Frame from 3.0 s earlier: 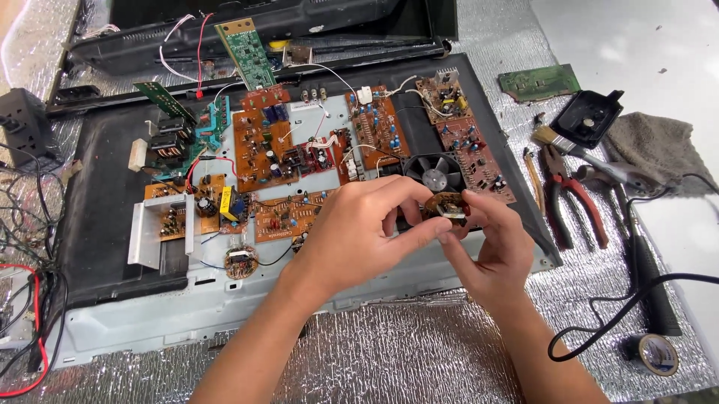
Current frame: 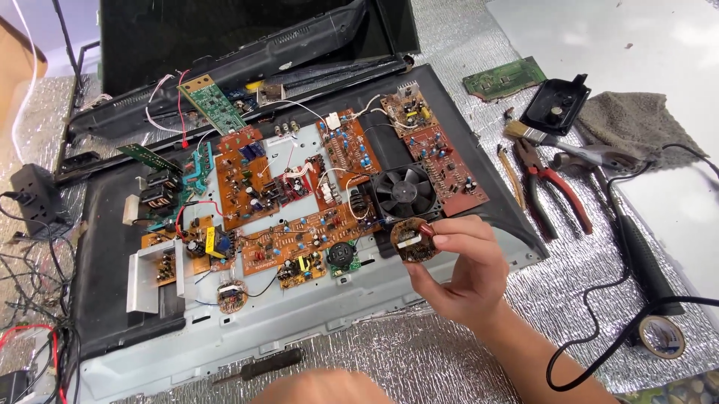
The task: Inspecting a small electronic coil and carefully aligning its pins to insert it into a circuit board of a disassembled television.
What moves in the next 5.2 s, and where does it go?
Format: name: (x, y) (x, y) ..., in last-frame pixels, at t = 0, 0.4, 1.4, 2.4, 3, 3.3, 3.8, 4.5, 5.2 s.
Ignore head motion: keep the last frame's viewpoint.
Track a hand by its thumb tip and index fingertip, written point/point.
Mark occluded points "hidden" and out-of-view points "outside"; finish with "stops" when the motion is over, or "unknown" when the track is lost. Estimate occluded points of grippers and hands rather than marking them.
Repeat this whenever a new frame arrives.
small round circuit board with coil: (413, 240) (416, 246) (415, 233) (415, 239) (421, 238) (422, 240) (422, 239) (429, 236) (432, 237)
left hand: (358, 377)/(359, 387) (413, 269)/(410, 223) (386, 250)/(396, 217) (402, 266)/(399, 243) (408, 264)/(404, 240) (405, 261)/(403, 240) (403, 264)/(402, 246) (410, 274)/(406, 231) (400, 252)/(402, 243)
right hand: (410, 263)/(441, 239) (417, 264)/(450, 250) (405, 258)/(428, 208) (410, 267)/(433, 221) (414, 270)/(446, 226) (412, 267)/(441, 224) (414, 266)/(443, 224) (423, 257)/(440, 215) (423, 260)/(443, 217)

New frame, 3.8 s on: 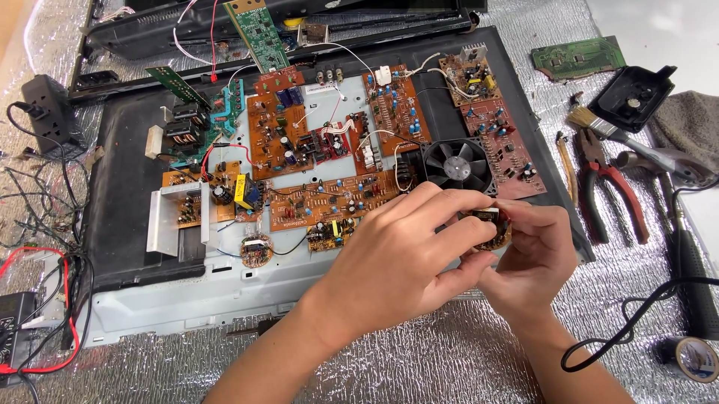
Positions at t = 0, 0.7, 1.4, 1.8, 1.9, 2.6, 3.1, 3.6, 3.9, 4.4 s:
small round circuit board with coil: (493, 228) (506, 226) (505, 227) (515, 226) (514, 224) (512, 223) (511, 224) (514, 231) (513, 234) (521, 228)
left hand: (484, 256)/(486, 235) (487, 267)/(495, 219) (474, 240)/(479, 230) (474, 243)/(489, 227) (471, 242)/(491, 223) (471, 236)/(493, 225) (467, 233)/(495, 222) (477, 245)/(487, 229) (476, 247)/(483, 232) (477, 246)/(498, 229)
right hand: (466, 253)/(510, 213) (486, 247)/(509, 203) (482, 249)/(512, 205) (488, 249)/(521, 206) (488, 248)/(522, 205) (483, 248)/(527, 209) (485, 247)/(529, 209) (494, 252)/(530, 211) (495, 255)/(529, 213) (502, 252)/(532, 212)

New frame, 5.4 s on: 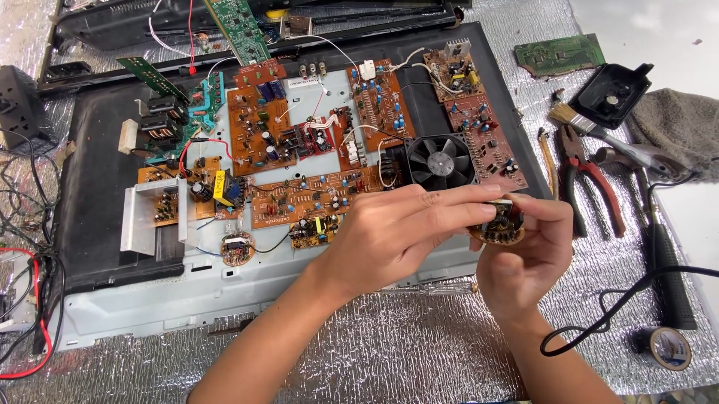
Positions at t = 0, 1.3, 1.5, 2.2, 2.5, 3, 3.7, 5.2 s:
small round circuit board with coil: (500, 223) (505, 233) (503, 236) (500, 237) (496, 238) (496, 237) (500, 236) (498, 231)
left hand: (457, 229)/(484, 218) (457, 234)/(493, 223) (465, 247)/(483, 222) (463, 247)/(477, 231) (460, 246)/(472, 230) (458, 246)/(471, 230) (462, 245)/(478, 228) (468, 244)/(480, 199)
right hand: (511, 252)/(516, 202) (504, 230)/(541, 226) (501, 231)/(544, 229) (500, 230)/(543, 232) (497, 230)/(540, 234) (501, 233)/(535, 231) (506, 241)/(530, 229) (506, 232)/(550, 220)

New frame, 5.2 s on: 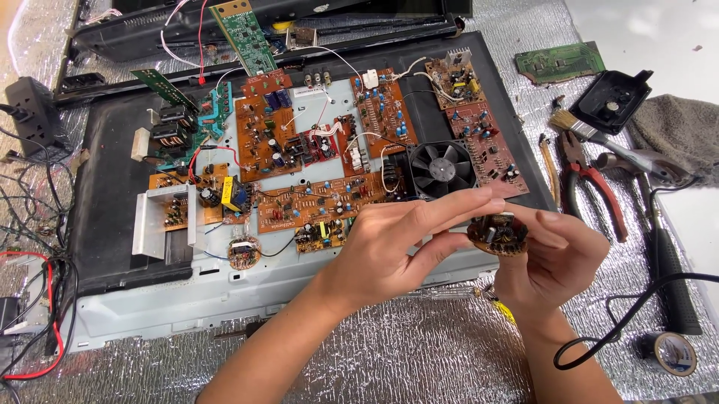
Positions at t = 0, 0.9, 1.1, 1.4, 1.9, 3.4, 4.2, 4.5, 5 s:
small round circuit board with coil: (498, 233) (497, 232) (499, 234) (498, 236) (496, 236) (492, 228) (474, 230) (470, 232) (456, 219)
left hand: (468, 246)/(479, 201) (463, 243)/(486, 221) (469, 248)/(481, 216) (468, 247)/(480, 219) (467, 246)/(481, 226) (458, 241)/(465, 201) (465, 250)/(470, 212) (471, 260)/(470, 212) (432, 228)/(457, 193)
right hand: (507, 235)/(550, 222) (498, 236)/(528, 224) (501, 234)/(540, 224) (502, 237)/(538, 224) (501, 238)/(532, 224) (466, 256)/(522, 202) (452, 249)/(507, 225) (451, 254)/(504, 229) (444, 240)/(488, 207)

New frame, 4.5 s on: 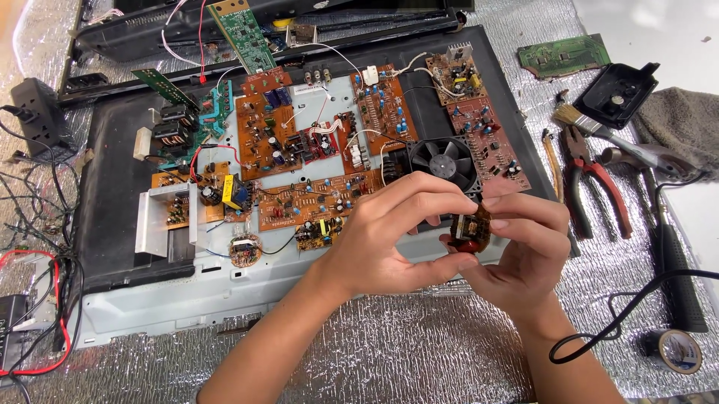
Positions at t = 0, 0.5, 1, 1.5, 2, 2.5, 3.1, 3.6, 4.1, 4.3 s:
small round circuit board with coil: (471, 229) (456, 216) (477, 237) (494, 224) (494, 226) (492, 226) (492, 225) (478, 216) (480, 215) (474, 217)
left hand: (471, 257)/(470, 209) (431, 226)/(457, 190) (460, 268)/(470, 197) (471, 255)/(474, 239) (467, 248)/(464, 242) (465, 248)/(456, 240) (460, 234)/(463, 230) (448, 217)/(453, 212) (447, 216)/(448, 212) (442, 220)/(446, 214)
right hand: (452, 252)/(505, 226) (445, 237)/(489, 203) (504, 250)/(484, 194) (513, 246)/(497, 199) (490, 257)/(510, 211) (486, 253)/(513, 209) (486, 250)/(521, 199) (475, 243)/(511, 199) (472, 242)/(519, 194) (473, 240)/(502, 205)

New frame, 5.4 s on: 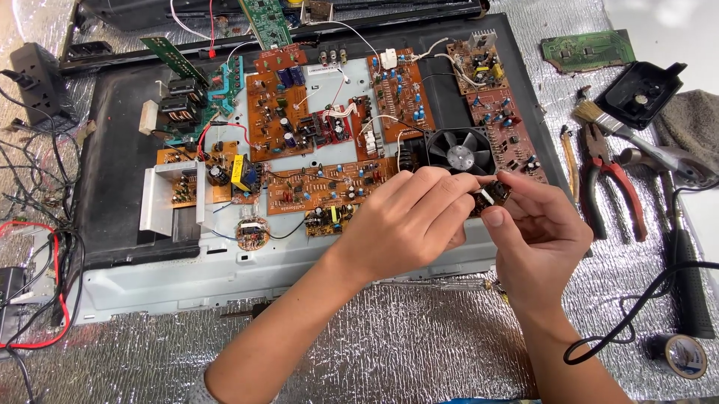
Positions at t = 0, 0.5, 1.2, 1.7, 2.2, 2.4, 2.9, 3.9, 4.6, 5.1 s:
left hand: (459, 201)/(466, 193) (447, 193)/(450, 193) (464, 210)/(466, 206) (465, 198)/(466, 202) (463, 200)/(469, 196) (462, 202)/(468, 194) (464, 204)/(467, 198) (470, 209)/(462, 199) (457, 202)/(459, 193) (456, 200)/(458, 189)
right hand: (490, 211)/(510, 177) (493, 217)/(511, 175) (502, 216)/(520, 182) (494, 214)/(518, 179) (498, 208)/(512, 180) (499, 206)/(509, 180) (508, 207)/(516, 187) (499, 200)/(512, 186) (493, 200)/(509, 186) (481, 202)/(498, 188)

